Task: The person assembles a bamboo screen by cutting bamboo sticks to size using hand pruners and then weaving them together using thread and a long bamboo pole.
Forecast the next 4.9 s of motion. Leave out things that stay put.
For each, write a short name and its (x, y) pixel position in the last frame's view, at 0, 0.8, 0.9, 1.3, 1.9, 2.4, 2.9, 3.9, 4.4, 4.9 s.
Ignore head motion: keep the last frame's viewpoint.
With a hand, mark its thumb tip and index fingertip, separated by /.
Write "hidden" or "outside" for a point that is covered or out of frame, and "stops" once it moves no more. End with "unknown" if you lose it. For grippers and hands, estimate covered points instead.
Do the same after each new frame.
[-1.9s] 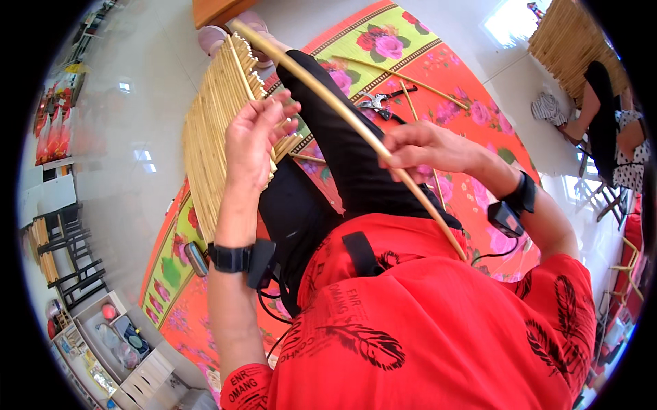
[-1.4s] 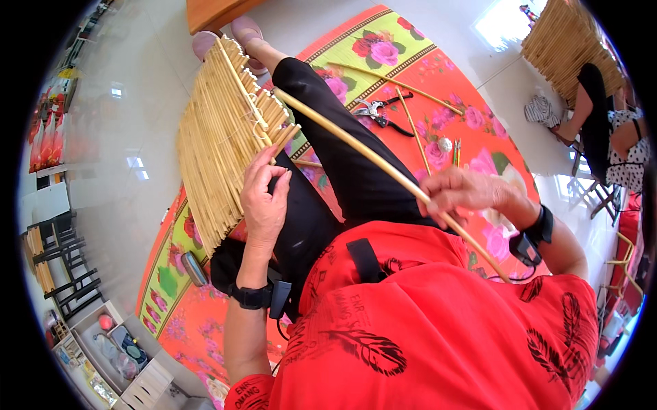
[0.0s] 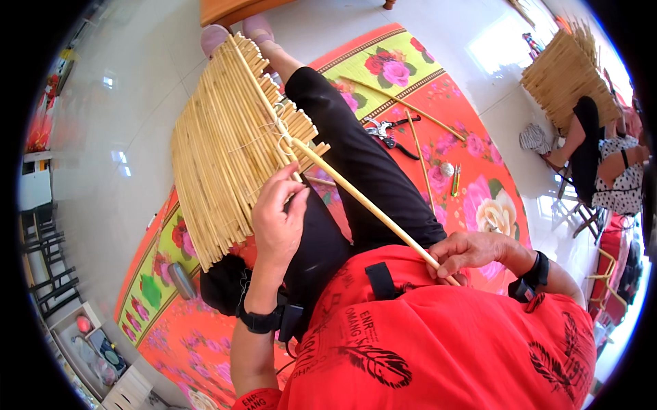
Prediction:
bamboo stick: (375, 210) (265, 84) (197, 84) (309, 137) (310, 170) (311, 187) (296, 201) (314, 205) (341, 207) (363, 205)
hand pruners: (388, 133) (388, 133) (388, 133) (388, 133) (392, 125) (450, 132) (397, 204) (406, 201) (438, 185) (444, 185)
left hand: (304, 191)/(300, 193) outside outside (295, 147)/(292, 155) (290, 194)/(292, 198) (290, 206)/(295, 208) (280, 219)/(284, 221) (300, 231)/(299, 235) (328, 229)/(323, 235) (353, 221)/(347, 227)
right hand: (437, 274)/(434, 277) (405, 131)/(404, 128) (404, 149)/(404, 144) (402, 158)/(400, 152) (404, 147)/(407, 143) (462, 167)/(458, 163) (422, 221)/(416, 207) (418, 225)/(403, 177) (441, 213)/(417, 197) (445, 218)/(423, 207)

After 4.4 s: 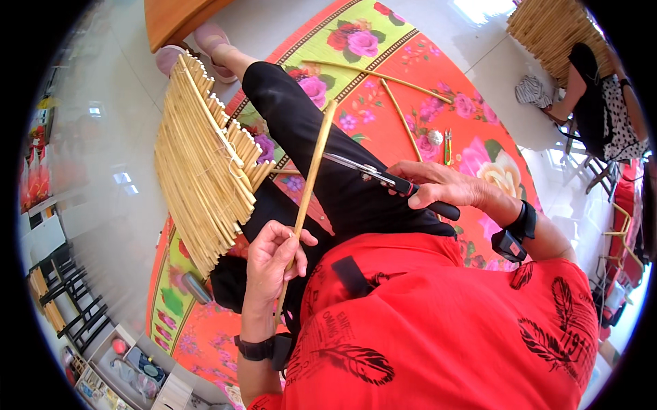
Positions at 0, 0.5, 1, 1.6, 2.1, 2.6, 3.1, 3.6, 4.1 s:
bamboo stick: (303, 210) (325, 205) (276, 186) (269, 216) (247, 200) (250, 189) (243, 151) (237, 211) (254, 217)
hand pruners: (390, 181) (400, 178) (392, 181) (381, 202) (379, 216) (379, 215) (378, 192) (375, 164) (361, 173)
left hand: (292, 236)/(290, 241) (316, 224)/(313, 229) (271, 164)/(279, 166) (252, 148)/(266, 142) (213, 102)/(231, 95) (199, 96)/(212, 91) (158, 145)/(158, 146) (161, 212)/(164, 211) (178, 223)/(180, 222)
right hand: (412, 203)/(390, 183) (418, 206)/(398, 193) (427, 189)/(399, 182) (427, 201)/(399, 187) (425, 216)/(399, 194) (423, 215)/(399, 194) (452, 179)/(377, 187) (430, 169)/(362, 178) (409, 183)/(359, 185)

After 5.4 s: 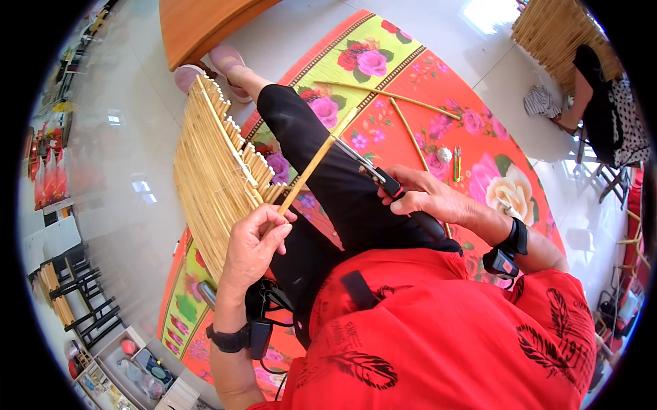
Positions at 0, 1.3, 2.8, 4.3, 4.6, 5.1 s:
bamboo stick: (287, 203) (300, 252) (297, 231) (280, 257) (257, 272) (264, 278)
hand pruners: (378, 176) (404, 172) (370, 176) stops
left hand: (286, 226)/(284, 228) (287, 278)/(288, 276) (292, 244)/(296, 247) (277, 256)/(282, 247) (254, 271)/(259, 261) (252, 265)/(255, 256)
right hand: (397, 207)/(378, 186) (411, 192)/(423, 173) (306, 255)/(306, 245) (274, 173)/(275, 170) (228, 138)/(231, 135) (234, 151)/(238, 150)

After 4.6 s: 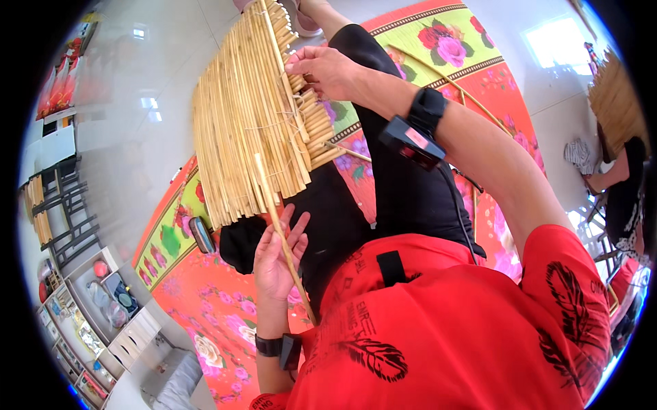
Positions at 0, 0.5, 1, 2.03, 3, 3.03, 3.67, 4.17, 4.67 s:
bamboo stick: (280, 234) (280, 238) (287, 239) (284, 253) (283, 263) (283, 263) (270, 256) (260, 258) (270, 254)
woven bamboo screen: (255, 113) (262, 114) (287, 129) (308, 149) (315, 132) (315, 133) (310, 136) stops
left hand: (277, 232)/(285, 221) (270, 220)/(275, 210) (280, 233)/(285, 223) (281, 263)/(286, 256) (278, 265)/(279, 262) (281, 267)/(283, 263) (274, 257)/(273, 253) (271, 253)/(267, 250) (281, 244)/(281, 239)
right hand: (286, 70)/(290, 68) (290, 87)/(294, 88) (385, 143)/(384, 144) (398, 154)/(398, 153) (390, 158)/(390, 159) stops

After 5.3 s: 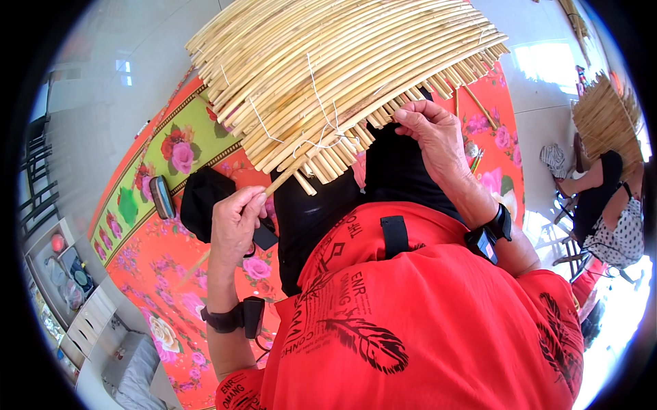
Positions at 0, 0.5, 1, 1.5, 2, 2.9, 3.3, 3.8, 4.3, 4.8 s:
bamboo stick: (251, 208) (252, 208) (252, 206) (266, 211) (282, 219) (283, 222) stops
left hand: (262, 196)/(266, 191) (263, 196)/(267, 191) (262, 197)/(266, 194) (270, 205)/(277, 205) (281, 216)/(289, 216) (284, 222)/(290, 219) stops

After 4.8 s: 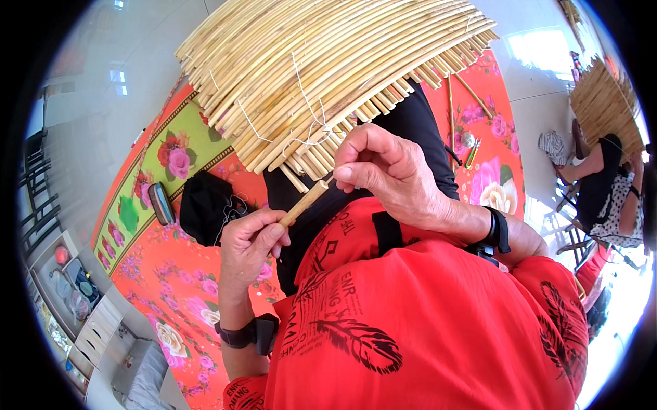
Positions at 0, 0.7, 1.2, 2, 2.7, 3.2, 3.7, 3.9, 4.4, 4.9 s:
bamboo stick: (279, 224) (281, 225) (286, 222) (290, 231) (284, 224) (265, 212) (249, 214) (246, 215) (246, 211) (243, 216)
left hand: (281, 224)/(288, 220) (281, 225)/(288, 221) (287, 224)/(293, 218) (289, 230)/(301, 231) (288, 227)/(295, 225) (270, 213)/(275, 203) (262, 206)/(260, 195) stops
right hand: (339, 170)/(345, 168) (342, 171)/(346, 171) (336, 173)/(340, 174) (346, 184)/(348, 173) (335, 186)/(341, 183) (342, 166)/(340, 163) (354, 182)/(359, 187) (352, 175)/(358, 186) (355, 144)/(359, 171) (357, 112)/(353, 103)

